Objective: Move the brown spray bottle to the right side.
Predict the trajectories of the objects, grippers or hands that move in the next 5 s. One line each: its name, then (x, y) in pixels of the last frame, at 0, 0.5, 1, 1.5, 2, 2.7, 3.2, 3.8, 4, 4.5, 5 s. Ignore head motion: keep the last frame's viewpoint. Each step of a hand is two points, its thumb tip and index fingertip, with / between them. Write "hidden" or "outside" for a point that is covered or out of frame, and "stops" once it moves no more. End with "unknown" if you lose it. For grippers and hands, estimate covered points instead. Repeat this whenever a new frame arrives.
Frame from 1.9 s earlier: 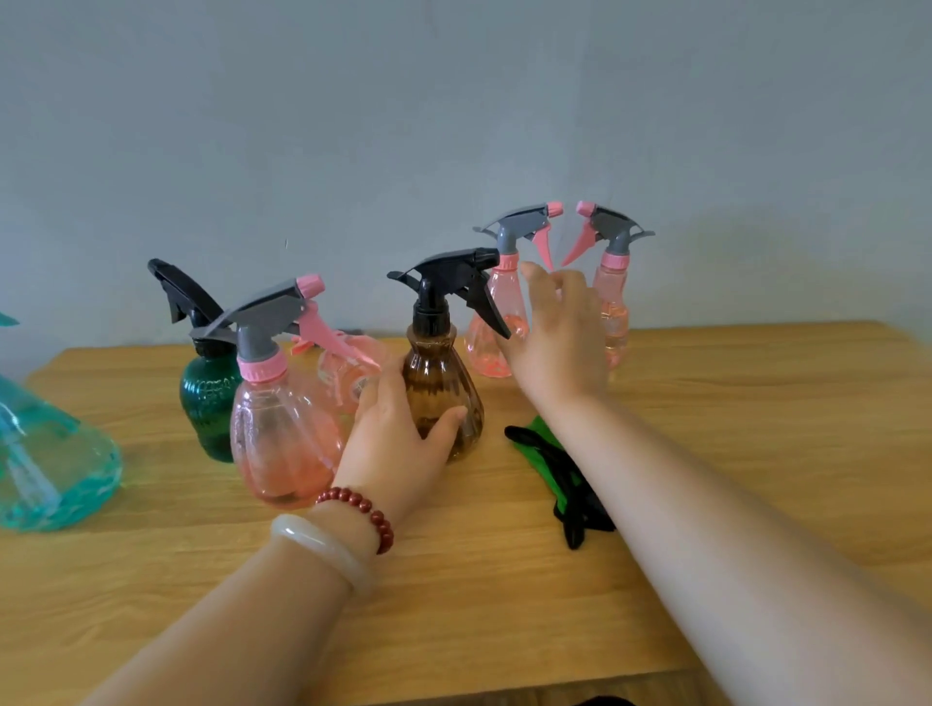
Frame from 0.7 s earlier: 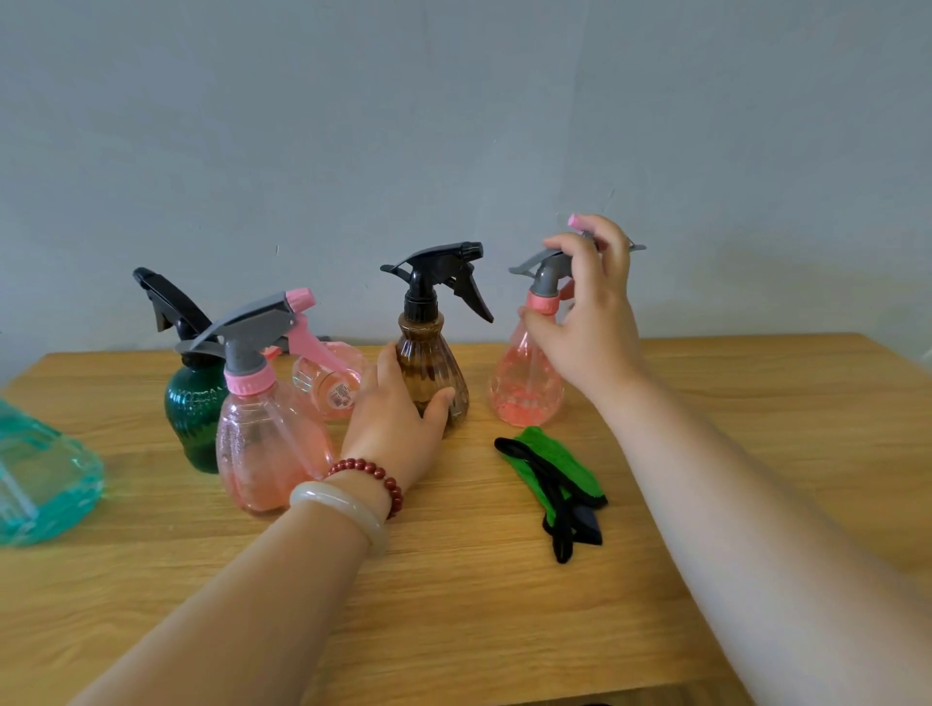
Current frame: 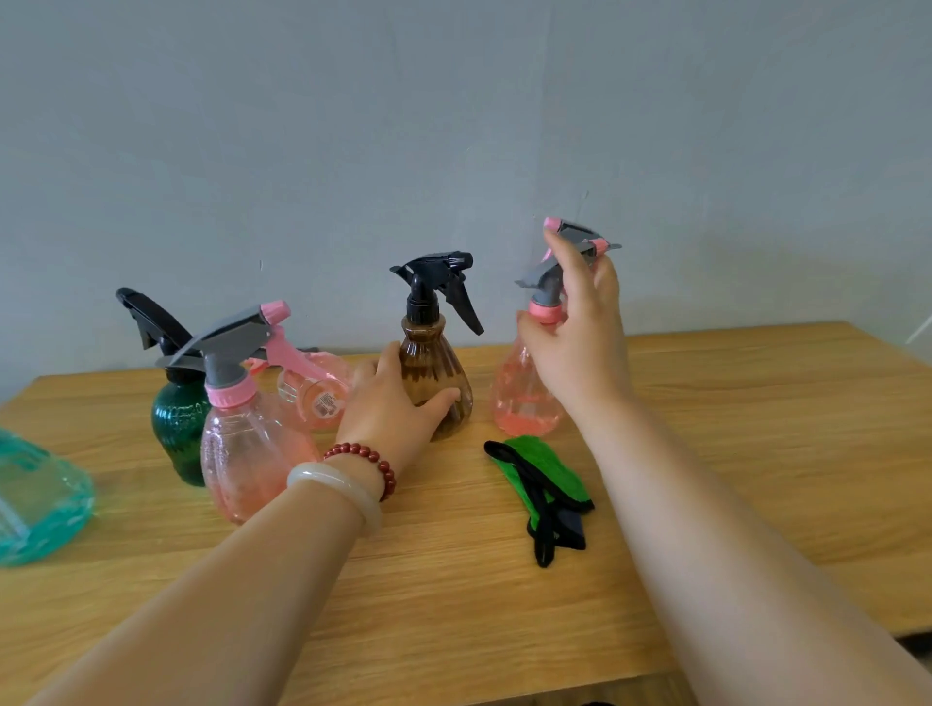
brown spray bottle: (430, 354) (447, 346) (452, 345) (487, 337) (506, 332) (498, 326) (491, 322) (503, 310) stops
pink spray bottle with grey head: (533, 349) (539, 341) (571, 346) (609, 345) (610, 341) (613, 340) (612, 340) (608, 337) (609, 337) (608, 340) (554, 349)
left hand: (457, 386)/(402, 336) (457, 380)/(414, 338) (456, 379)/(422, 331) (514, 376)/(460, 326) (501, 318)/(425, 243) (481, 237)/(468, 179) (508, 279)/(504, 224) (521, 267)/(518, 215) (520, 270)/(518, 202) (503, 304)/(506, 254) (456, 362)/(453, 322)
right hand: (519, 312)/(542, 226) (518, 337)/(570, 281) (523, 356)/(582, 325) (591, 346)/(601, 320) (595, 338)/(601, 313) (594, 342)/(605, 309) (594, 337)/(605, 308) (590, 341)/(606, 306) (591, 341)/(606, 308) (580, 342)/(606, 311) (525, 357)/(561, 321)

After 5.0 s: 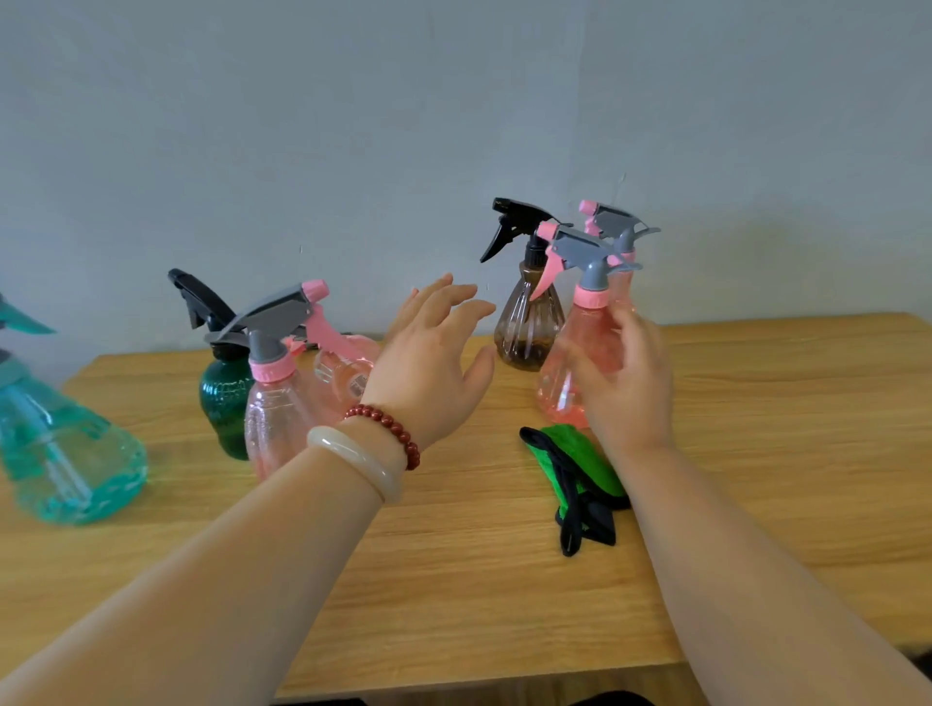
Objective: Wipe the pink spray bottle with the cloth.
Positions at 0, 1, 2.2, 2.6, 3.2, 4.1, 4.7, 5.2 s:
pink spray bottle with grey head: (587, 332) (479, 355) (467, 383) (479, 386) stops
green cloth with black trim: (577, 480) (544, 455) (454, 273) (480, 273) (503, 280) (444, 273) (413, 257) (505, 314)
left hand: (487, 342)/(485, 303) (501, 376)/(467, 331) (480, 322)/(456, 331) (488, 319)/(451, 293) (486, 322)/(440, 290) (479, 322)/(440, 289) stops
right hand: (557, 339)/(594, 305) (531, 458)/(530, 417) (467, 275)/(442, 241) (506, 282)/(482, 242) (524, 277)/(500, 234) (472, 283)/(437, 241) (435, 249)/(391, 224) (490, 271)/(445, 242)

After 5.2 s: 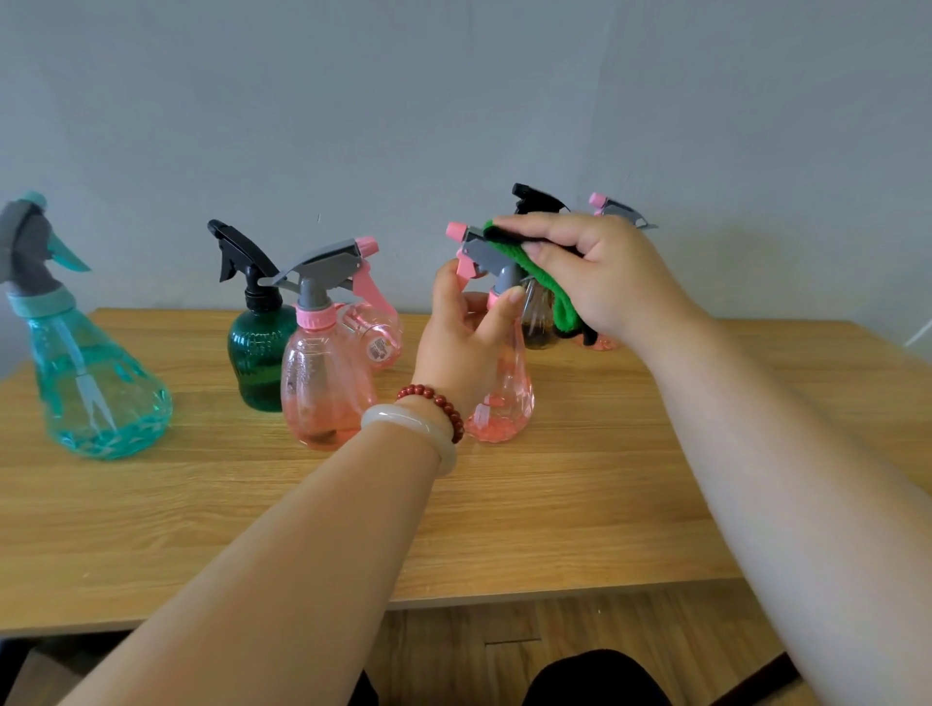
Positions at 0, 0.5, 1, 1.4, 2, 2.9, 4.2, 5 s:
green cloth with black trim: (542, 280) (544, 302) (547, 317) (543, 342) (527, 238) (508, 283) (576, 350) (559, 380)
left hand: (514, 286)/(468, 254) (514, 291)/(475, 260) (513, 287)/(469, 256) (517, 293)/(457, 244) (501, 322)/(514, 331) (507, 324)/(508, 343) (535, 330)/(509, 320) (515, 312)/(488, 283)
right hand: (528, 242)/(493, 211) (547, 274)/(526, 229) (563, 285)/(551, 254) (552, 321)/(556, 272) (545, 251)/(522, 233) (521, 294)/(501, 283) (600, 326)/(577, 309) (579, 356)/(557, 332)

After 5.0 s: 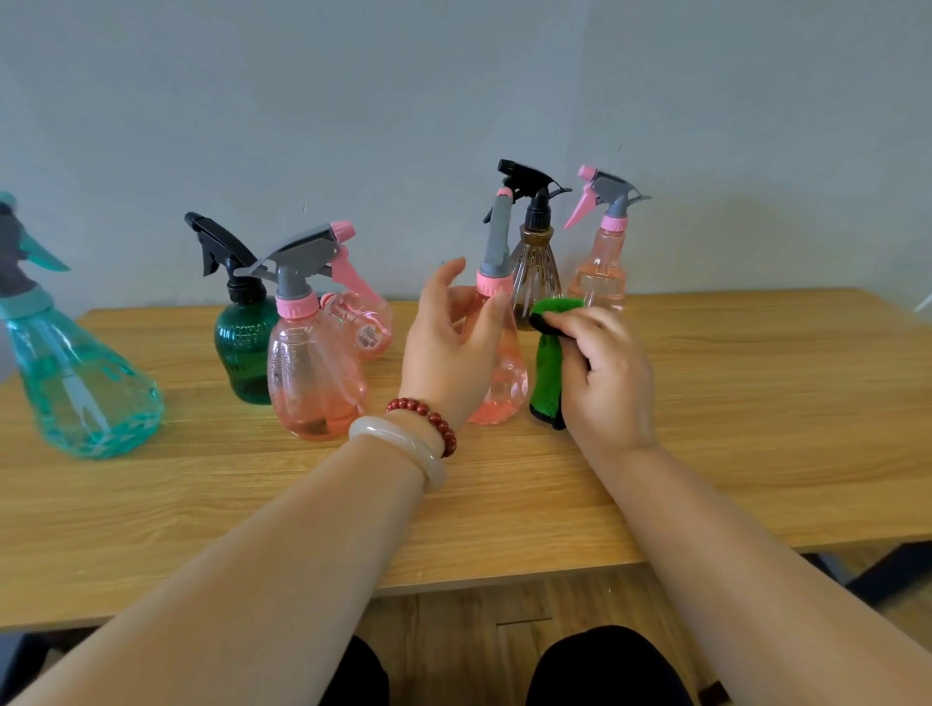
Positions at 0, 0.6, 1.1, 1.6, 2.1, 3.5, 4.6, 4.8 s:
green cloth with black trim: (549, 358) (545, 325) (510, 224) (499, 230) (570, 244) (475, 228) (563, 301) (535, 294)
left hand: (500, 290)/(472, 262) (490, 287)/(481, 261) (483, 288)/(502, 266) (487, 291)/(506, 265) (483, 294)/(501, 283) (485, 294)/(502, 278) (506, 289)/(482, 273) (495, 293)/(493, 292)
right hand: (569, 333)/(546, 310) (574, 302)/(555, 275) (518, 223)/(497, 227) (506, 237)/(481, 221) (612, 225)/(581, 177) (492, 241)/(473, 240) (600, 273)/(587, 244) (555, 256)/(551, 234)

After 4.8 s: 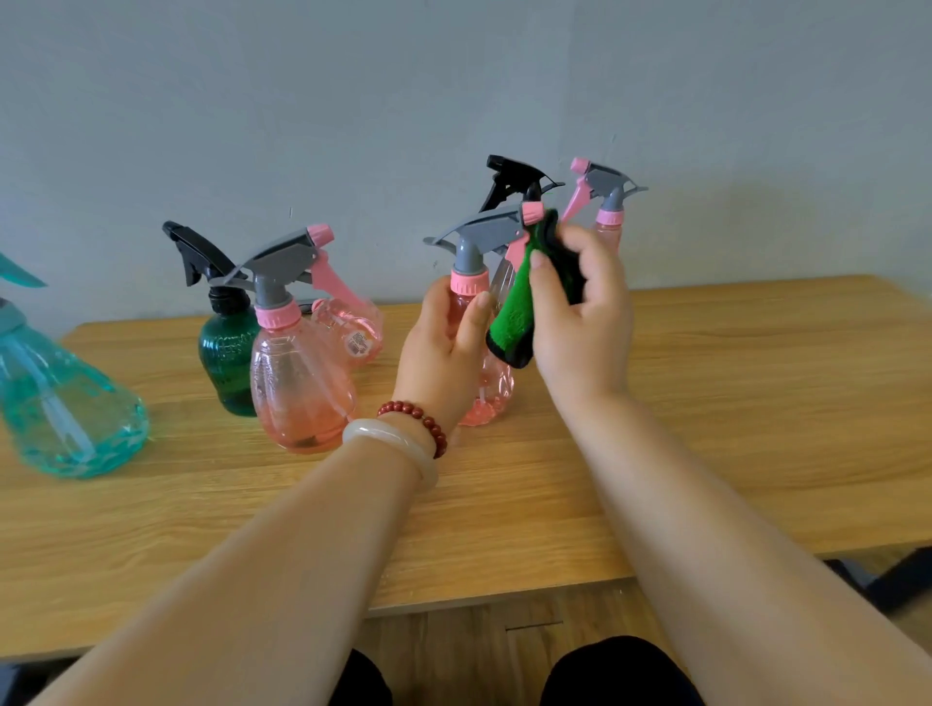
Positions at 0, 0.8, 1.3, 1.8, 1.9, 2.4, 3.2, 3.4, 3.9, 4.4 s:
green cloth with black trim: (524, 296) (536, 342) (509, 255) (526, 273) (527, 275) (527, 291) (521, 205) (539, 256) (482, 274) (497, 328)
left hand: (484, 295)/(482, 294) (472, 296)/(483, 298) (473, 295)/(487, 282) (471, 298)/(482, 291) (473, 298)/(484, 296) (472, 298)/(483, 297) (473, 298)/(480, 291) (473, 301)/(480, 292) (469, 302)/(485, 280) (466, 309)/(483, 281)
right hand: (544, 254)/(539, 231) (569, 307)/(557, 287) (502, 288)/(500, 269) (521, 263)/(532, 251) (520, 278)/(534, 258) (524, 282)/(530, 281) (525, 184)/(514, 178) (551, 198)/(526, 245) (494, 285)/(494, 262) (510, 324)/(508, 296)

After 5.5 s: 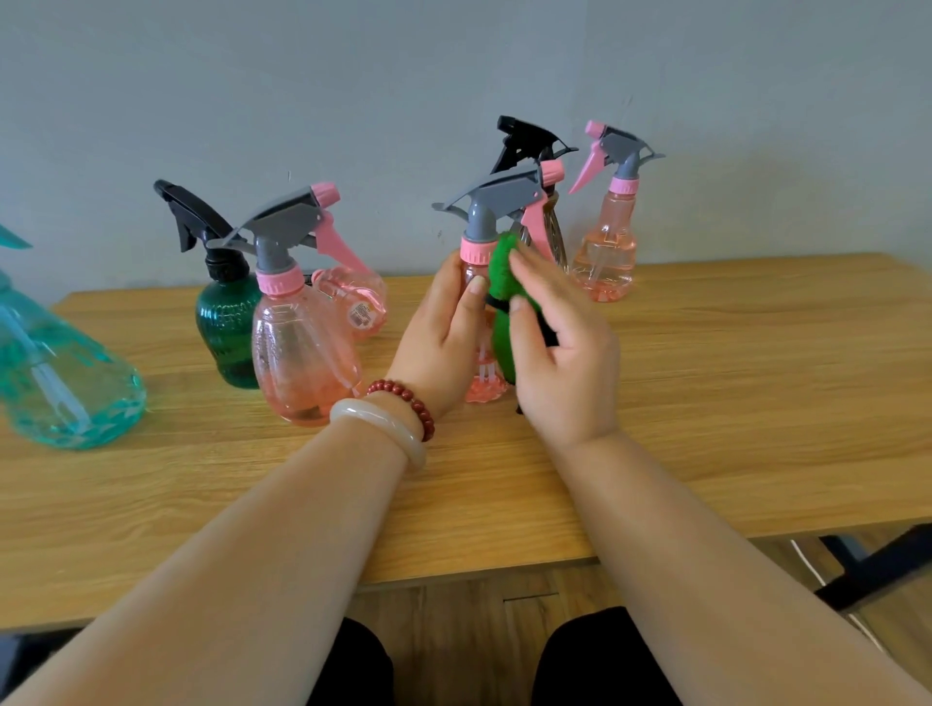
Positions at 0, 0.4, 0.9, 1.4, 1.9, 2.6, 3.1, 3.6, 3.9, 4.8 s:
green cloth with black trim: (504, 306) (518, 337) (519, 349) (494, 341) (506, 322) (516, 340) (510, 350) (481, 316) (502, 322) (499, 326)
left hand: (476, 280)/(493, 245) (481, 278)/(495, 255) (518, 286)/(486, 258) (466, 276)/(484, 275) (491, 290)/(504, 275) (501, 310)/(501, 291) (502, 308)/(472, 276) (461, 307)/(471, 288) (471, 310)/(477, 288) (505, 314)/(478, 294)
right hand: (524, 300)/(518, 256) (537, 319)/(514, 278) (530, 319)/(505, 276) (499, 307)/(496, 244) (523, 293)/(521, 236) (531, 309)/(511, 262) (524, 312)/(497, 264) (498, 306)/(485, 243) (516, 300)/(510, 244) (519, 300)/(516, 241)

